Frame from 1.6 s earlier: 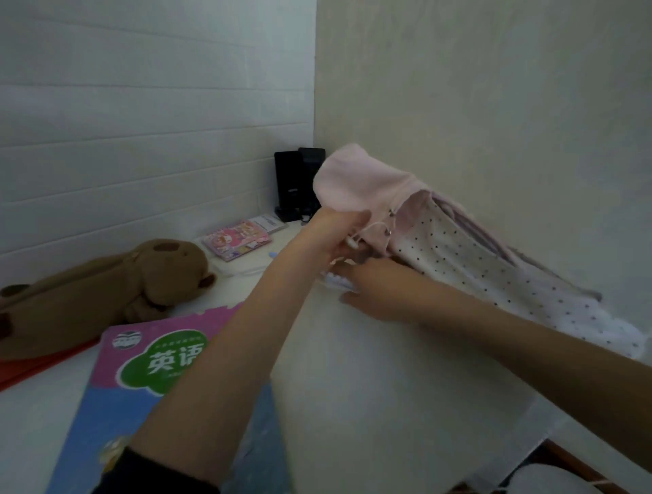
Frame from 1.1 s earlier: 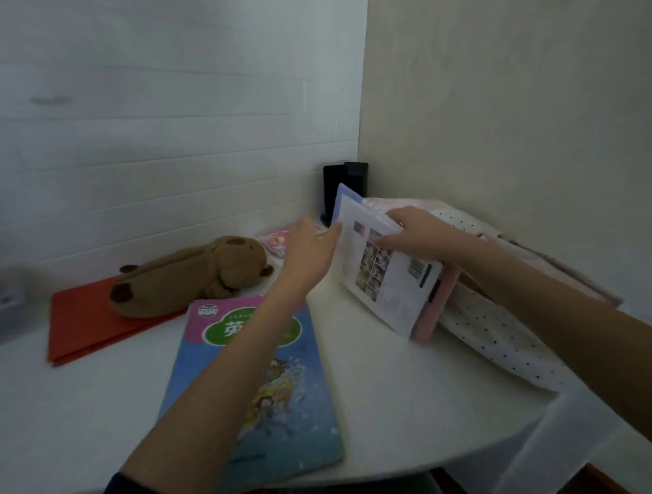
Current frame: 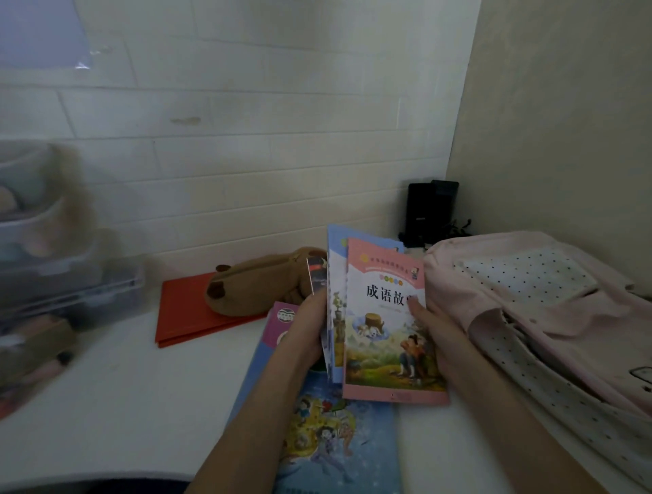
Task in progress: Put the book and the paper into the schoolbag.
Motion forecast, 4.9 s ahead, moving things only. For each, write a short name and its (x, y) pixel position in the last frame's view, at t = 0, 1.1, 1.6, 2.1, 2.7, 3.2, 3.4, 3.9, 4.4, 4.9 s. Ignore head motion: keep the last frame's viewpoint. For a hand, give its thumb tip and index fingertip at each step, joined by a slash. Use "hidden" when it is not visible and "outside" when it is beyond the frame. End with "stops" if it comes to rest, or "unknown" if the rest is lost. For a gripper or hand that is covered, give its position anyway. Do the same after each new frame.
pink and blue idiom storybooks: (389, 321) (400, 324) (398, 333) (404, 344) (386, 383) (386, 383) (386, 383) (383, 366) (394, 340) (335, 333)
phoenix-cover picture books: (318, 280) (358, 330) (347, 323) (306, 296) (262, 289) (292, 329) (295, 338) (287, 386) (294, 386) (319, 396)
left hand: (339, 283)/(352, 291) (375, 302)/(362, 248) (362, 281)/(336, 239) (300, 274)/(244, 232) (225, 271)/(205, 227) (280, 309)/(270, 289) (276, 303)/(265, 287) (271, 353)/(271, 347) (272, 355)/(272, 349) (305, 361)/(304, 361)
right hand: (404, 296)/(397, 288) (394, 297)/(386, 294) (387, 303)/(395, 320) (398, 309)/(399, 321) (351, 284)/(383, 250) (313, 299)/(323, 322) (318, 285)/(327, 301) (353, 413)/(357, 337) (405, 360)/(385, 324) (362, 345)/(351, 288)

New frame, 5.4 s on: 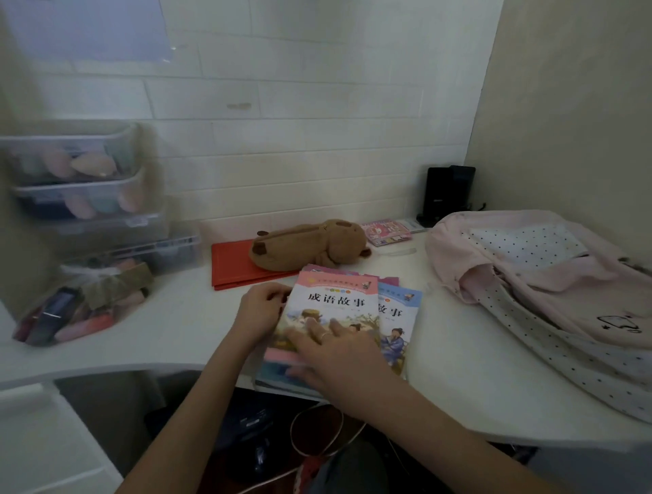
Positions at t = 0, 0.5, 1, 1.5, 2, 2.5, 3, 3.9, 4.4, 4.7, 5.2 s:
blue and purple English textbook: (290, 381) (290, 381) (290, 381) (290, 381) (290, 381) (290, 381) (290, 381) (290, 381) (347, 293) (324, 302) (284, 313)
pink and blue idiom storybooks: (334, 321) (335, 327) (371, 318) (417, 324) (420, 321) (400, 340) (335, 389) (333, 397) (338, 403) (323, 416) (287, 432)
phoenix-cover picture books: (329, 336) (312, 344) (296, 353) (324, 335) (318, 327) (267, 276) (339, 315) (341, 341) (346, 343) (329, 352) (292, 364)
left hand: (284, 293)/(298, 290) (324, 304)/(320, 280) (331, 292)/(327, 274) (353, 332)/(350, 283) (336, 317)/(324, 301) (244, 207)/(236, 244) (355, 246)/(328, 268) (306, 300)/(313, 303) (308, 307)/(303, 297) (287, 319)/(271, 313) (244, 347)/(261, 362)
right hand: (290, 367)/(285, 321) (377, 310)/(413, 289) (394, 299)/(395, 286) (435, 304)/(426, 298) (435, 304)/(426, 298) (419, 315)/(407, 307) (388, 292)/(373, 310) (373, 319)/(391, 292) (377, 323)/(393, 294) (357, 326)/(370, 297) (322, 330)/(333, 302)

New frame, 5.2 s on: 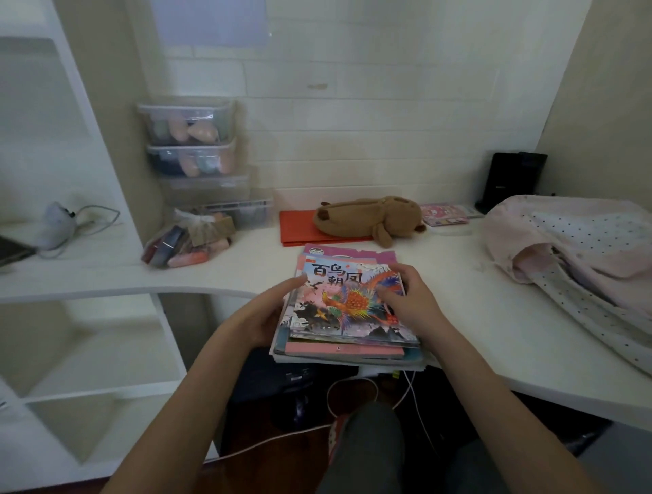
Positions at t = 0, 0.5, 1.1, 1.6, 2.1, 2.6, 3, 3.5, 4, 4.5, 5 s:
pink polka-dot backpack: (581, 265) (581, 265) (581, 265) (581, 265) (581, 265) (581, 265) (581, 265) (581, 265) outside (602, 216) (508, 243)
blue and purple English textbook: (348, 257) (370, 150) (384, 171) (387, 173) (375, 159) (358, 216) (356, 210) stops
pink and blue idiom storybooks: (344, 348) (359, 165) (373, 187) (380, 204) (371, 178) (351, 223) (348, 218) stops
phoenix-cover picture books: (349, 303) (362, 245) (383, 244) (383, 261) (376, 243) (341, 269) (332, 258) (323, 256) stops
left hand: (313, 281)/(322, 301) (327, 242)/(324, 229) (349, 241)/(339, 204) (362, 256)/(331, 195) (357, 229)/(339, 209) (335, 252)/(324, 256) (327, 244)/(313, 243) (393, 239)/(394, 212) (625, 332)/(635, 320) (515, 205)/(514, 214) (421, 283)/(441, 281)
right hand: (377, 281)/(388, 261) (396, 226)/(389, 232) (405, 211)/(411, 211) (400, 230)/(411, 234) (396, 215)/(401, 217) (362, 248)/(378, 258) (366, 257)/(386, 242) (487, 269)/(489, 251) outside (573, 317)/(582, 282) (509, 342)/(508, 309)

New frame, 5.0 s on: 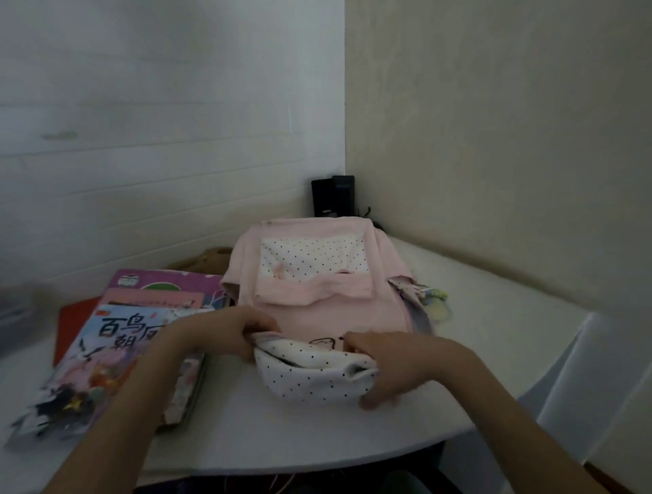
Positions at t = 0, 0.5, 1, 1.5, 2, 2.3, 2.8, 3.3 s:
pink polka-dot backpack: (321, 304) (315, 317) (304, 330) (298, 326) (337, 310) (342, 304) (334, 297) (326, 299)
phoenix-cover picture books: (107, 367) (107, 367) (107, 367) (107, 367) (107, 367) (107, 367) (107, 367) (137, 368)
left hand: (259, 360)/(281, 348) (270, 352)/(297, 343) (267, 313)/(267, 327) (242, 261)/(239, 285) (315, 330)/(320, 306) (314, 285)/(315, 253) (250, 264)/(255, 259) (108, 334)/(115, 341)
right hand: (355, 405)/(348, 363) (335, 329)/(342, 366) (258, 308)/(264, 304) (339, 281)/(336, 257) (342, 254)/(338, 254) (333, 249)/(347, 250) (281, 256)/(272, 255) (155, 347)/(201, 311)

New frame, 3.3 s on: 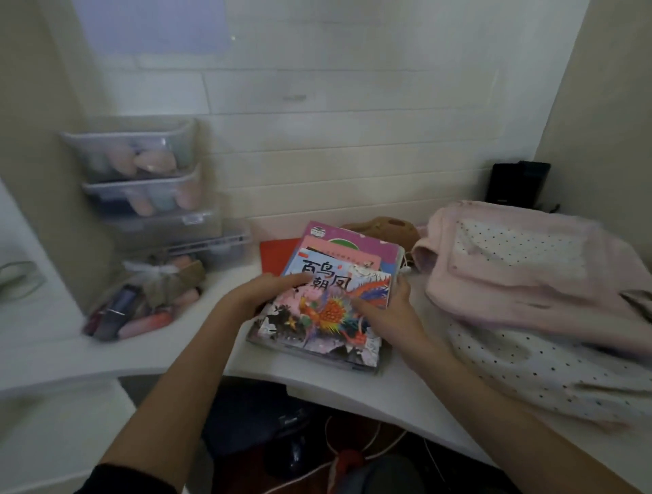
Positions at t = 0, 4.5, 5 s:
pink polka-dot backpack: (535, 300) (518, 322) (526, 317)
left hand: (318, 274)/(304, 280) (523, 289)/(507, 302) (537, 311)/(520, 315)
right hand: (347, 295)/(382, 276) (586, 295)/(566, 274) outside

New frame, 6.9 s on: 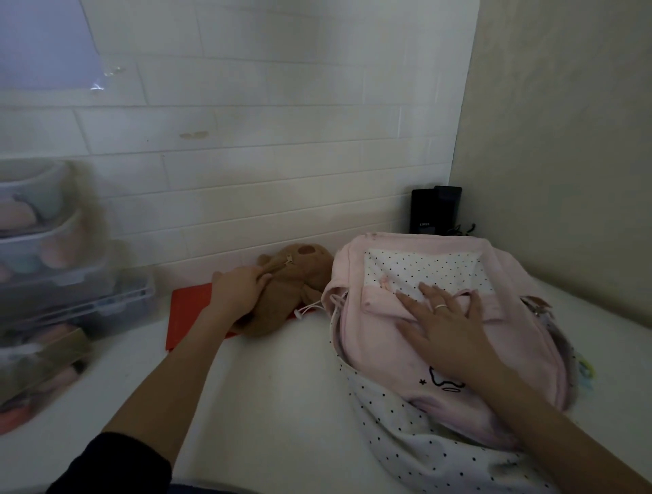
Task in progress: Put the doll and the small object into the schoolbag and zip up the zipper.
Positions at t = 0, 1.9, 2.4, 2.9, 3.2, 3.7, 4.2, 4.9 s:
pink polka-dot backpack: (443, 351) (445, 367) (443, 349) (459, 347) (470, 337) (530, 333) stops
brown capybara plush: (280, 287) (449, 312) hidden hidden hidden hidden hidden hidden
small pink spiral notebook: hidden hidden hidden hidden hidden (363, 260) (376, 258) (372, 248)
left hand: (267, 266)/(263, 267) (482, 150)/(451, 179) (398, 354)/(416, 339) (379, 358)/(395, 365) (315, 294)/(324, 290) (367, 289)/(376, 284) (382, 275)/(362, 242) (365, 263)/(354, 232)
right hand: (404, 323)/(398, 289) (459, 270)/(451, 275) (521, 308)/(505, 308) (330, 293)/(313, 283) (330, 300)/(344, 302) (403, 280)/(421, 286) (375, 272)/(388, 259) (384, 239)/(383, 245)

